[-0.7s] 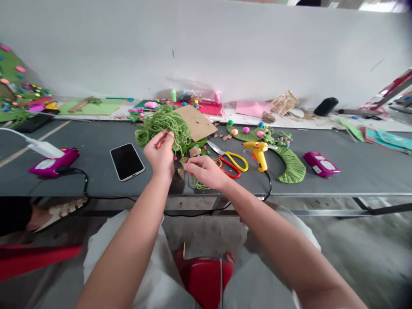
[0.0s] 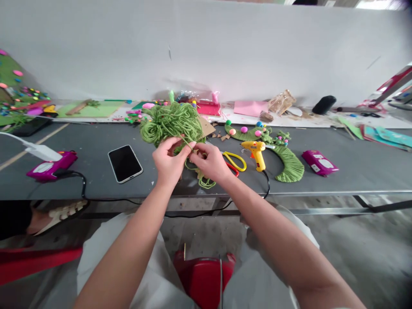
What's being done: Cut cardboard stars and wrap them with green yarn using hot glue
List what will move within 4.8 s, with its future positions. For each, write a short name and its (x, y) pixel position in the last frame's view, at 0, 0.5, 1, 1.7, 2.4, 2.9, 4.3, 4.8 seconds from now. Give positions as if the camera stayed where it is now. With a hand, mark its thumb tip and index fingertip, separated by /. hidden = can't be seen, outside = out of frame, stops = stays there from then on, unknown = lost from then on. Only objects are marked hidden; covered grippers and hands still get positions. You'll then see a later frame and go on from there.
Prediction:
green yarn bundle: (173, 123) (162, 127) (148, 123) (124, 124) (119, 118) (151, 117) (153, 120) (140, 113)
length of green yarn: (205, 178) (200, 178) (200, 179) (203, 177) (209, 173) (208, 181) (207, 166) (203, 173)
left hand: (193, 144)/(185, 138) (179, 138)/(177, 138) (156, 132)/(157, 135) (122, 126)/(134, 131) (125, 129)/(125, 129) (161, 133)/(156, 135) (159, 130)/(153, 136) (143, 124)/(140, 122)
right hand: (190, 153)/(190, 158) (191, 153)/(191, 162) (197, 164)/(205, 173) (206, 166)/(217, 174) (219, 166)/(228, 172) (192, 161)/(193, 156) (181, 183)/(184, 186) (185, 202)/(188, 205)

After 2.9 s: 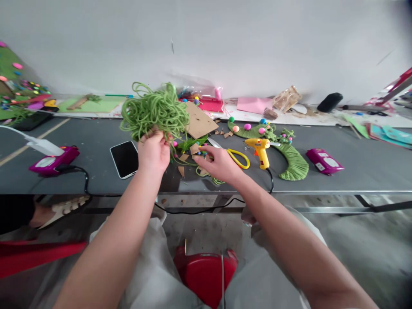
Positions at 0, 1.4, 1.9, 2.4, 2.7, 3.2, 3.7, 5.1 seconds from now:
green yarn bundle: (154, 112) (157, 115) (143, 107) (134, 106) (154, 106) (176, 110) (168, 111) (143, 136)
length of green yarn: (211, 178) (210, 163) (207, 170) (201, 172) (206, 173) (202, 177) (197, 183) (201, 179)
left hand: (165, 129)/(159, 130) (162, 126)/(156, 131) (146, 119)/(142, 117) (141, 118)/(136, 115) (160, 124)/(153, 121) (180, 128)/(174, 127) (174, 124)/(167, 128) (153, 154)/(153, 143)
right hand: (196, 158)/(197, 153) (184, 180)/(188, 183) (188, 199)/(191, 202) (208, 178)/(210, 185) (213, 153)/(214, 148) (185, 151)/(188, 161) (193, 163)/(194, 167) (184, 151)/(187, 158)

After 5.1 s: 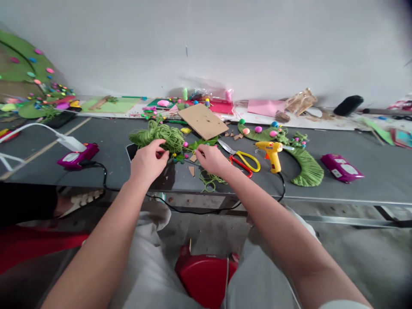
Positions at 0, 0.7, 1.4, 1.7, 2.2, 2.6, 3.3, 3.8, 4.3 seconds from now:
green yarn bundle: (158, 136) (158, 135) (162, 134) (159, 134) (156, 135) (156, 136) (154, 136) (155, 136) (138, 119)
red and yellow scissors: (239, 158) (239, 158) (239, 158) (237, 156) (244, 147) (222, 154) (197, 154) (210, 153) (240, 152)
left hand: (166, 153)/(167, 143) (170, 145)/(173, 141) (167, 144)/(170, 143) (167, 144)/(172, 143) (167, 145)/(173, 143) (168, 145)/(173, 144) (168, 145)/(173, 146) (168, 145)/(173, 144) (143, 126)/(151, 123)
right hand: (196, 151)/(198, 159) (206, 146)/(210, 155) (224, 164)/(220, 163) (245, 168)/(247, 162) (251, 158)/(255, 154) (225, 161)/(235, 155) (205, 159)/(210, 152) (216, 158)/(223, 153) (244, 158)/(252, 157)

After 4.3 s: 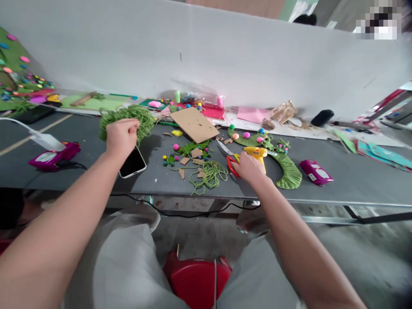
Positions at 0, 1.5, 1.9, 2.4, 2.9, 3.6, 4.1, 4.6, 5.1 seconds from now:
green yarn bundle: (127, 120) (115, 123) stops
length of green yarn: (209, 176) (207, 173) (225, 180) (231, 168) (242, 202) (185, 218) (197, 222) (215, 220) (215, 221)
left hand: (133, 127)/(141, 124) (191, 153)/(194, 152) (158, 131)/(168, 134) (87, 128)/(97, 126) (91, 128)/(100, 126) (168, 122)/(181, 135) (207, 158)/(207, 158) (202, 162)/(197, 166) (213, 168)/(210, 169)
right hand: (233, 162)/(240, 161) (213, 150)/(214, 152) (227, 159)/(226, 161) (236, 148)/(237, 149) (295, 192)/(278, 196) (196, 175)/(198, 176) (223, 153)/(221, 168) (233, 159)/(237, 169) (210, 167)/(208, 167)

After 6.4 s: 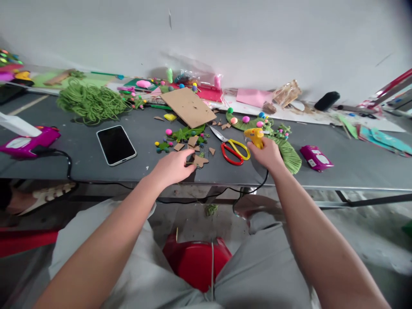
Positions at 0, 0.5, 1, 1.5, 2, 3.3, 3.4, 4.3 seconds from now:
length of green yarn: (211, 209) (209, 209) (205, 206) (206, 205) (204, 200) hidden hidden hidden
yellow hot glue gun: (255, 136) (217, 157) (211, 159) (212, 158) (212, 158) (213, 157) stops
cardboard star: (200, 160) (194, 159) stops
left hand: (194, 166)/(196, 155) (193, 164)/(187, 158) stops
right hand: (248, 143)/(251, 145) (212, 162)/(214, 167) (209, 162)/(211, 167) stops

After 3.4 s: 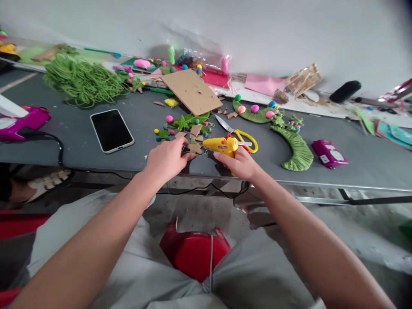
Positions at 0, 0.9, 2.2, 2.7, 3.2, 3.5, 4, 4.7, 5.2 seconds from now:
yellow hot glue gun: (222, 146) (224, 146) (270, 125) (268, 130) stops
cardboard star: (195, 149) (196, 148) (198, 149) (198, 149) (198, 149) (203, 145) (214, 133) (215, 128) (200, 123)
left hand: (193, 154)/(186, 146) (193, 154)/(187, 146) (193, 154)/(190, 147) (192, 154)/(190, 146) (193, 154)/(189, 146) (198, 153)/(195, 142) (211, 143)/(205, 134) (213, 139)/(206, 131) (200, 134)/(191, 127)
right hand: (214, 153)/(214, 157) (216, 154)/(215, 156) (256, 128)/(260, 136) (256, 139)/(263, 140) (264, 147)/(278, 151) (219, 168)/(225, 173) (191, 177)/(191, 158) (183, 170)/(190, 166) (221, 136)/(220, 143)

